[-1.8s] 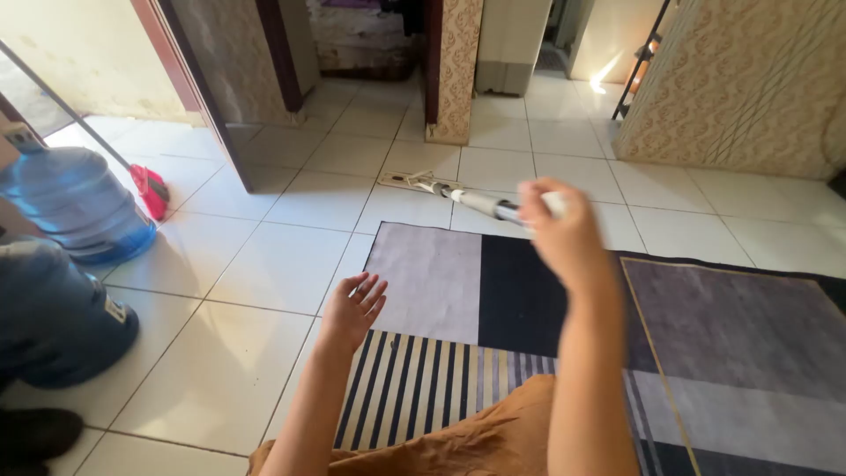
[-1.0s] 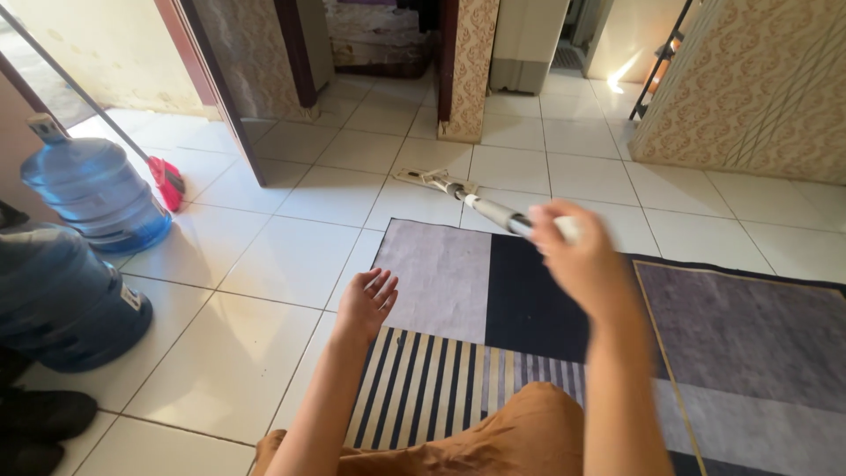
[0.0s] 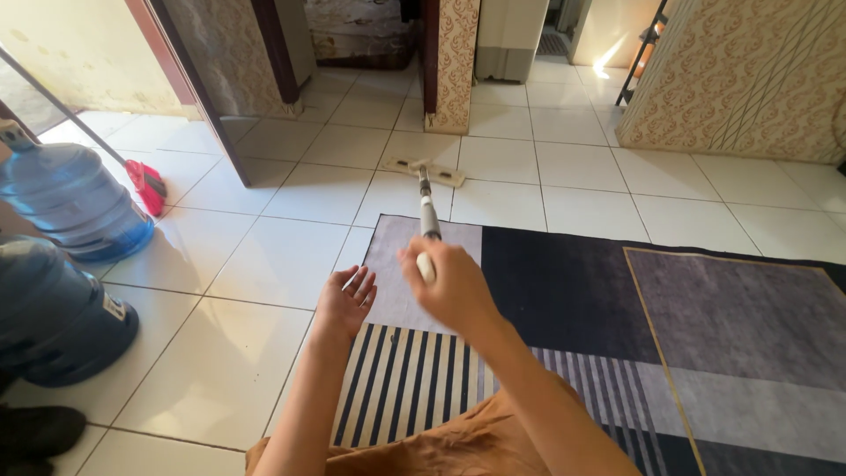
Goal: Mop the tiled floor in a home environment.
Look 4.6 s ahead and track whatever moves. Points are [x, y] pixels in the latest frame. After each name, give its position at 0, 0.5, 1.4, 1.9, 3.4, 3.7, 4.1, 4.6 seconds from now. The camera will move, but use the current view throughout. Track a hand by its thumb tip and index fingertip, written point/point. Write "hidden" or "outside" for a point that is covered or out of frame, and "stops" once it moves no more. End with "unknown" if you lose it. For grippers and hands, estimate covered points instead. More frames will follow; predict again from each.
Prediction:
flat mop with metal handle: [428, 212] [440, 198] [440, 197] [398, 253] [248, 315] [264, 316] [255, 297] [235, 289]
left hand: [347, 273]/[357, 267] [346, 274]/[356, 267] [347, 273]/[356, 268] [377, 268]/[391, 269] [295, 296]/[305, 303] [306, 287]/[320, 286] [270, 280]/[300, 282] [281, 284]/[287, 290]
right hand: [401, 254]/[414, 272] [443, 226]/[453, 242] [447, 235]/[451, 243] [342, 399]/[355, 396] [313, 409]/[328, 413] [418, 462]/[407, 441] [287, 379]/[304, 403] [296, 376]/[299, 401]

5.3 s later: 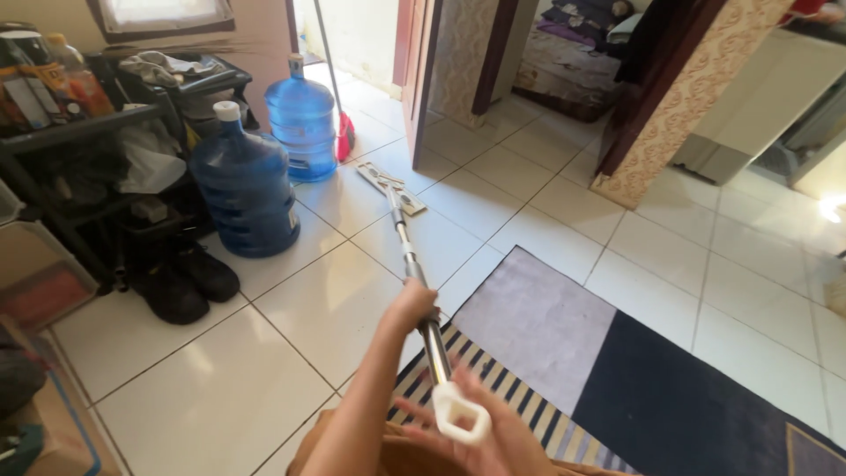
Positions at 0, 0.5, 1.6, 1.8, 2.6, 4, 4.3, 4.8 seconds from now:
flat mop with metal handle: [410, 254] [393, 213] [400, 216] [390, 211] [369, 143] [374, 159] [382, 162] [398, 201]
left hand: [435, 291]/[421, 293] [387, 249]/[386, 252] [386, 228]/[379, 230] [382, 226]/[372, 226] [364, 215]/[351, 211] [389, 202]/[378, 201] [400, 215]/[388, 218] [427, 241]/[416, 247]
right hand: [480, 353]/[458, 349] [411, 266]/[395, 266] [425, 316]/[439, 300] [405, 314]/[421, 285] [373, 194]/[375, 189] [396, 208]/[399, 197] [406, 218]/[404, 224] [435, 284]/[429, 289]

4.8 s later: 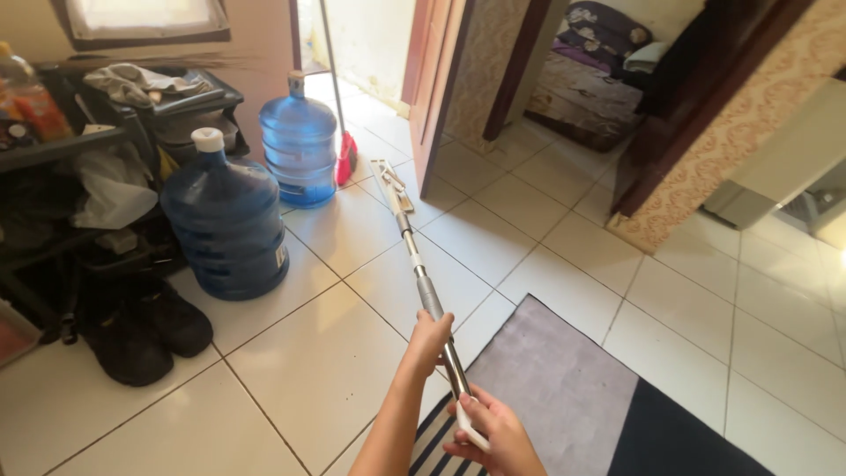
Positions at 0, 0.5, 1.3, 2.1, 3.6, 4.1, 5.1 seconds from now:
flat mop with metal handle: [419, 268] [461, 321] [466, 298] [473, 298] [439, 208] [489, 282] [471, 259]
red-brown wooden panel door: [435, 86] [435, 86] [435, 86] [493, 121] [451, 116] [502, 70] [502, 70]
left hand: [450, 315]/[435, 318] [492, 357]/[487, 362] [482, 330]/[479, 336] [504, 345]/[500, 355] [449, 298]/[439, 300] [426, 300]/[423, 301] [399, 292]/[408, 289]
right hand: [464, 390]/[453, 386] outside [487, 445]/[508, 460] [540, 422]/[522, 410] [455, 258]/[453, 260] [524, 395]/[529, 378] [481, 359]/[487, 338]

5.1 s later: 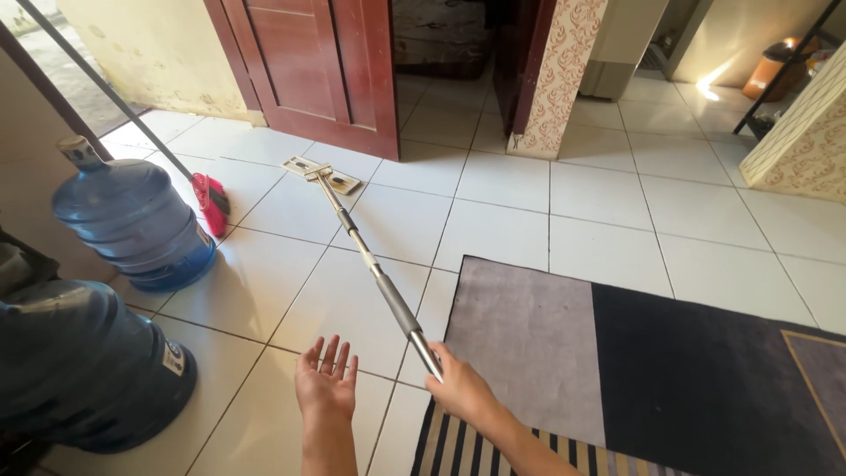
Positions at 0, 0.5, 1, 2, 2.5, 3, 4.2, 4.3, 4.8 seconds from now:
flat mop with metal handle: [375, 270] [304, 200] [331, 203] [379, 208] [428, 303] [445, 382] [431, 455] [401, 469] [395, 465]
left hand: [311, 349]/[322, 336] [314, 353]/[325, 339] [312, 354]/[323, 342] [343, 359]/[352, 351] [425, 358]/[426, 366] [472, 426]/[485, 413] [434, 423]/[444, 457] [398, 415]/[409, 445] [392, 373]/[395, 382]
right hand: [431, 374]/[429, 344] [333, 268]/[336, 257] unknown

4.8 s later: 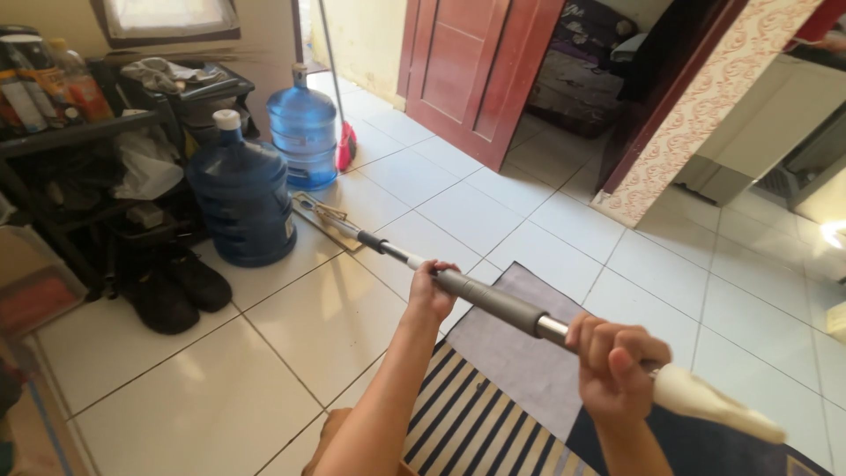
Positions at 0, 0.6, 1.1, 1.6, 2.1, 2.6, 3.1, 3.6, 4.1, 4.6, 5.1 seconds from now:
flat mop with metal handle: [426, 267] [426, 272] [454, 276] [399, 287] [459, 302] [435, 271] [467, 296] [455, 250] [511, 275] [486, 247] [505, 257]
left hand: [435, 260]/[434, 266] [425, 268]/[435, 275] [444, 269]/[456, 273] [398, 278]/[405, 282] [447, 288]/[451, 298] [461, 282]/[470, 290] [466, 287]/[474, 302] [449, 267]/[466, 281] [481, 301]/[511, 319] [422, 275]/[435, 282] [438, 278]/[453, 275]
right hand: [616, 352]/[624, 379] [589, 356]/[589, 389] [643, 365]/[646, 396] [503, 366]/[518, 388] outside [497, 371]/[514, 369] [558, 431]/[583, 457] [504, 359]/[509, 340] [606, 416]/[574, 418] [454, 350]/[468, 352] [497, 343]/[507, 351]

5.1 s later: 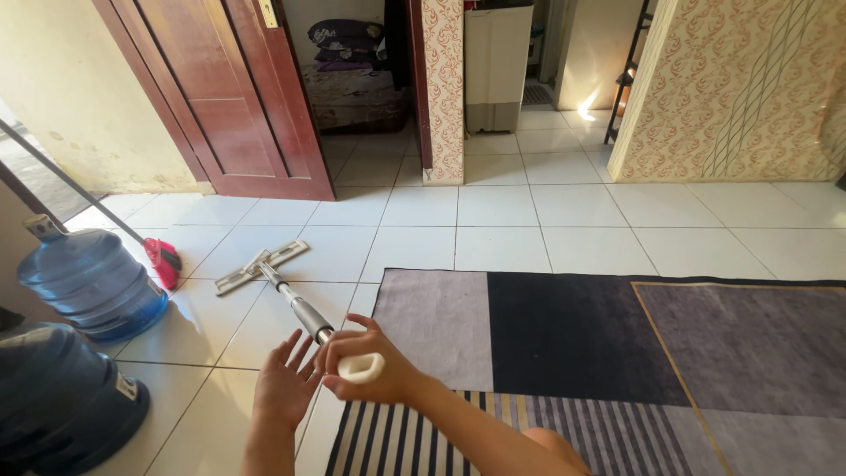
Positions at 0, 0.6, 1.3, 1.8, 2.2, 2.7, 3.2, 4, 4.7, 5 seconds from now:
flat mop with metal handle: [297, 303] [279, 320] [278, 308] [273, 312] [273, 311] [262, 321] [262, 319] [267, 310] [274, 332] [275, 289]
left hand: [283, 344]/[301, 330] [293, 334]/[307, 328] [290, 331]/[305, 329] [283, 333]/[298, 332] [284, 340]/[297, 337] [287, 337]/[307, 328] [281, 336]/[304, 325] [293, 339]/[313, 327] [321, 333]/[338, 326] [318, 326]/[336, 322]
right hand: [330, 383]/[347, 382] [328, 424]/[353, 413] [318, 421]/[332, 401] [312, 426]/[324, 405] [300, 441]/[319, 417] [322, 422]/[341, 406] [330, 400]/[350, 393] [319, 383]/[331, 377] [366, 422]/[389, 418] [328, 362]/[335, 351]

